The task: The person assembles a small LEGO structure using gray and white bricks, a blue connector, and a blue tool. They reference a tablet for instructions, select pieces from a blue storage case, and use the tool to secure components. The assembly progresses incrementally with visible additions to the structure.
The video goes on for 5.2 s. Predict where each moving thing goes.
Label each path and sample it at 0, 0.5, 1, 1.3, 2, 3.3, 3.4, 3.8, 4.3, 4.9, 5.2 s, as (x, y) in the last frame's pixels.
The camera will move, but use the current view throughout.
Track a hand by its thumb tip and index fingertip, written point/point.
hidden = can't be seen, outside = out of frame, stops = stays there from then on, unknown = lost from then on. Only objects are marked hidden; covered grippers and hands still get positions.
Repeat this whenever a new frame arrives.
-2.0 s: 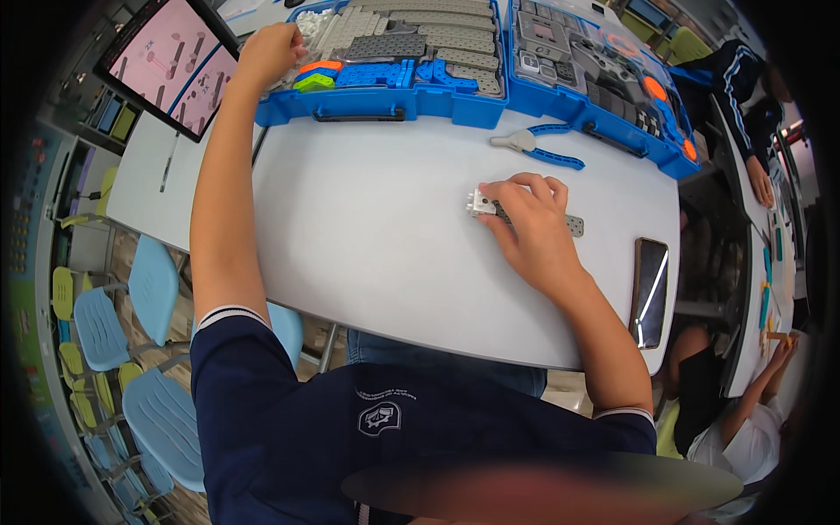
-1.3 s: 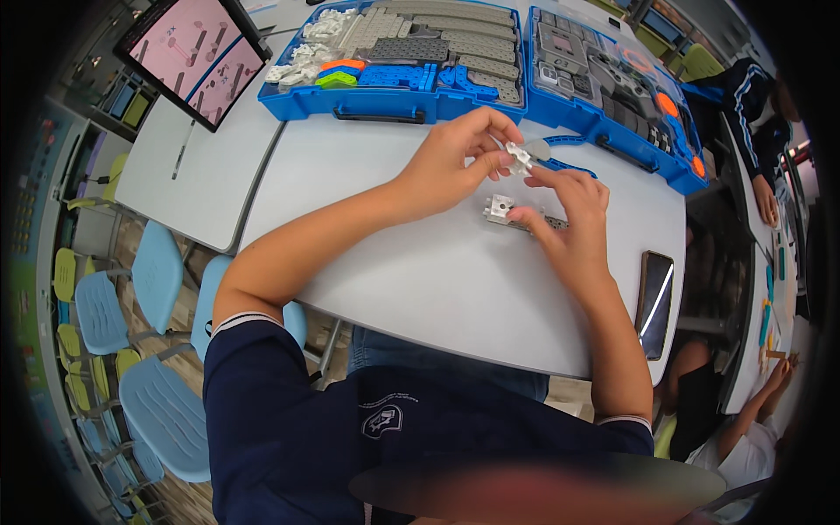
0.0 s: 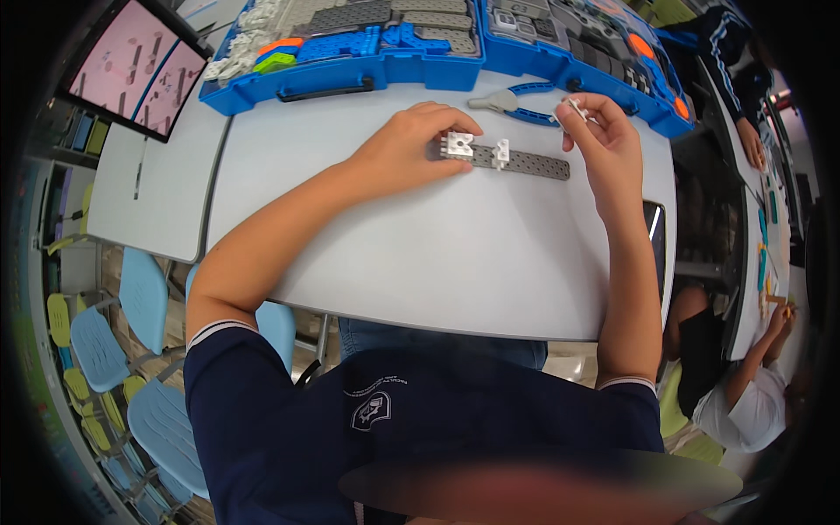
gray perforated plate with white brackets: (507, 159) (493, 155) (494, 166) (495, 167) (486, 149) stops
small white connector: (576, 112) (580, 134) (569, 135) (568, 139) (562, 138) (549, 151) stops
left hand: (463, 171)/(475, 138) (461, 178)/(480, 125) (475, 188)/(478, 153) (479, 187)/(490, 145) (460, 157)/(470, 128) (463, 162)/(470, 128) (463, 163)/(470, 129) (456, 160)/(471, 127) (465, 164)/(471, 128) stops
right hand: (559, 107)/(561, 102) (570, 137)/(562, 126) (579, 143)/(573, 136) (567, 143)/(568, 138) (558, 143)/(556, 137) (561, 145)/(560, 141) (561, 145)/(560, 143) (568, 145)/(558, 138) (569, 149)/(560, 140) stops

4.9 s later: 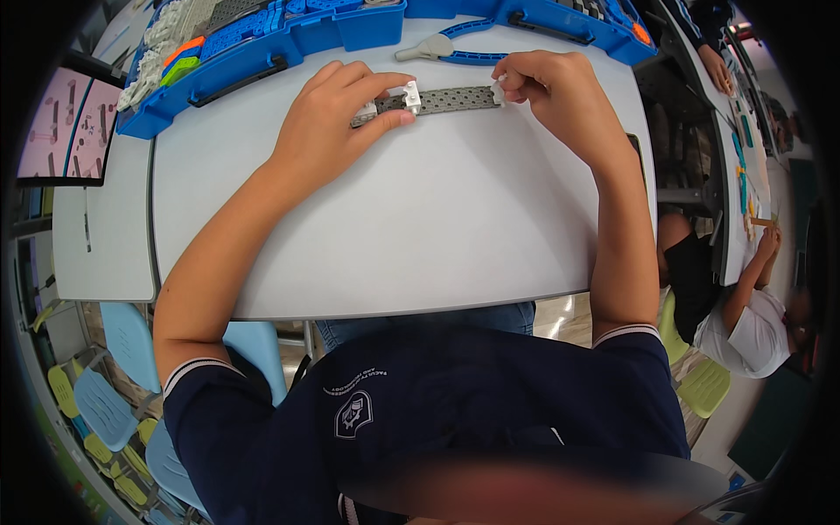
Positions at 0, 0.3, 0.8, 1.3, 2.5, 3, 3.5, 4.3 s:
gray perforated plate with white brackets: (429, 102) (429, 102) (427, 101) (429, 102) (438, 117) stops
small white connector: (499, 91) (498, 94) (498, 94) (498, 94) (508, 102) (507, 101) (510, 101) (512, 107)
left hand: (407, 119)/(403, 86) (406, 119)/(402, 86) (405, 120)/(399, 88) (397, 120)/(395, 96) (71, 181)/(58, 127) (58, 169)/(51, 131) (94, 165)/(86, 147) (67, 171)/(57, 151)
right hand: (527, 83)/(512, 80) (521, 86)/(514, 85) (523, 81)/(507, 74) (498, 91)/(497, 76) (495, 120)/(495, 98) stops

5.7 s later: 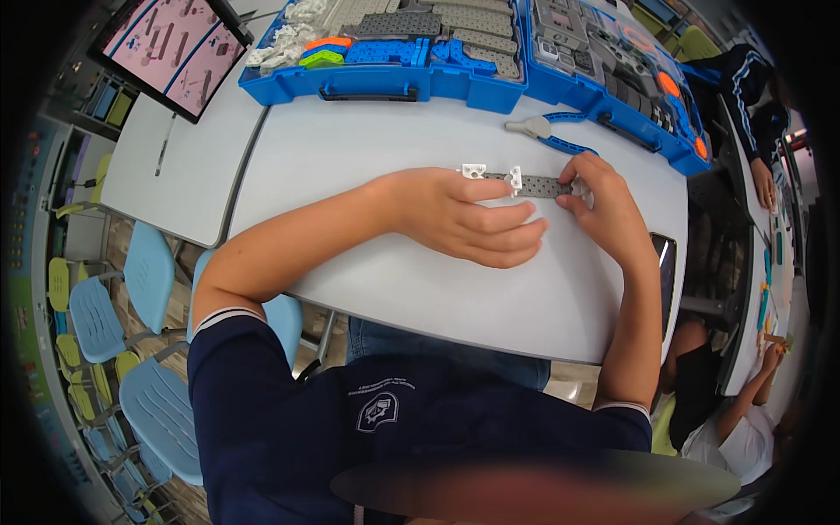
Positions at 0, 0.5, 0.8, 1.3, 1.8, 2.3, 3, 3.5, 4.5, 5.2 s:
left hand: (504, 229)/(530, 238) (517, 207)/(538, 196) (517, 201)/(537, 190) (519, 174)/(534, 163) (437, 1)/outside outside outside outside outside outside

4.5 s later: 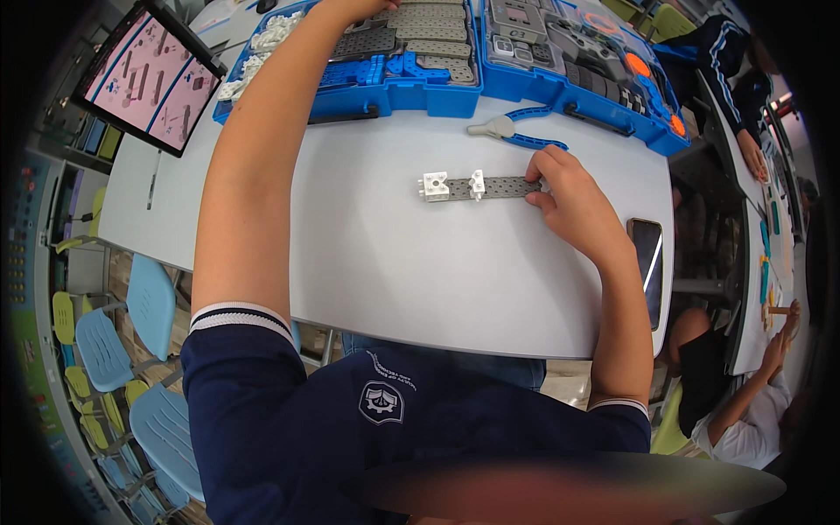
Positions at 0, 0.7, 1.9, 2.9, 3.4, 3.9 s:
long gray perforated beam: hidden hidden (533, 191) (539, 168) (517, 199) (501, 202)
left hand: (384, 8)/(385, 3) (382, 6)/(379, 3) (465, 180)/(490, 165) (473, 194)/(484, 142) (465, 200)/(496, 148) (460, 183)/(485, 143)
right hand: (536, 198)/(539, 183) (536, 198)/(539, 183) (568, 143)/(564, 139) (555, 183)/(561, 171) (544, 204)/(546, 185) (535, 195)/(543, 176)

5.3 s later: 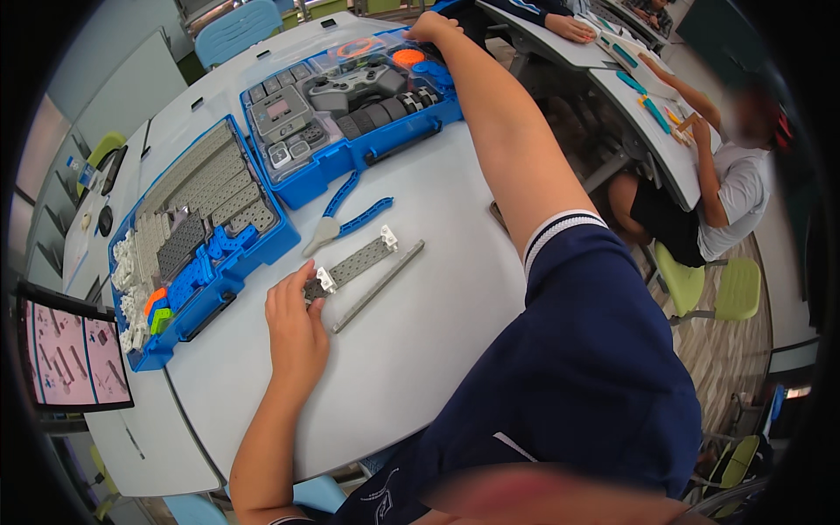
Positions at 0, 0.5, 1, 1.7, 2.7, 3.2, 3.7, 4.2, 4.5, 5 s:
clear box of blue pins: (398, 37) (402, 36) (406, 34) (341, 53) (230, 268) (239, 302) (248, 303) stops
left hand: (315, 304)/(310, 263) (315, 305)/(312, 263) (318, 305)/(316, 265) (304, 289)/(285, 265) (253, 284)/(223, 242) (259, 317)/(232, 282) (270, 320)/(241, 286) stops
right hand: (400, 37)/(423, 21) (412, 28)/(424, 24) (398, 24)/(417, 23) (353, 68)/(362, 44) (248, 280)/(226, 265) (259, 307)/(247, 301) (279, 306)/(251, 295) (274, 300)/(255, 288) (276, 297)/(253, 288) (267, 306)/(258, 292)

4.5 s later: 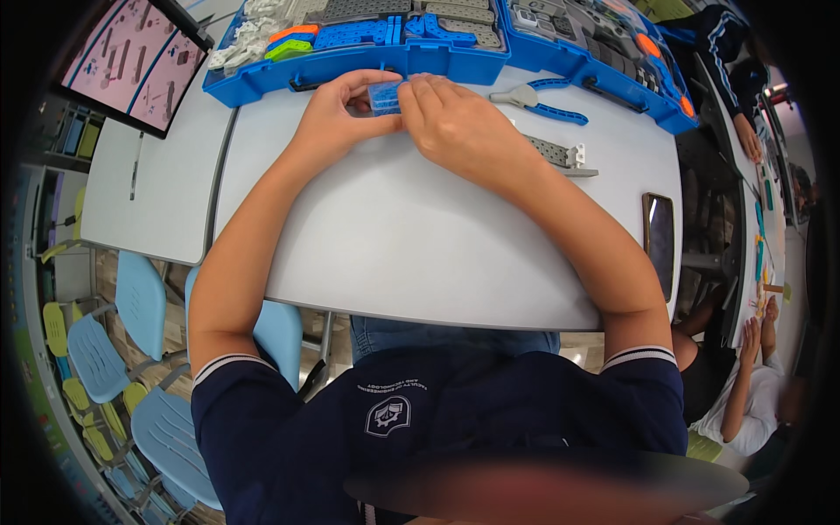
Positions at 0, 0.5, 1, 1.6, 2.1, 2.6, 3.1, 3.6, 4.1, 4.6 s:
clear box of blue pins: (392, 97) (396, 98) (393, 97) (397, 101) (399, 102) (405, 107) (413, 106) (412, 103) (406, 95) (406, 90)
left hand: (399, 124)/(396, 80) (410, 123)/(396, 81) (412, 122)/(394, 82) (403, 119)/(395, 88) (405, 123)/(399, 84) (418, 136)/(406, 88) (411, 145)/(400, 79) (416, 141)/(378, 46) (412, 127)/(376, 37) (438, 124)/(450, 143)
right hand: (427, 113)/(417, 87) (421, 111)/(423, 92) (421, 106)/(417, 92) (441, 121)/(427, 92) (434, 116)/(439, 104) (448, 123)/(429, 89) (447, 77)/(425, 58) (445, 70)/(422, 53) (442, 74)/(434, 61) (451, 138)/(452, 131)

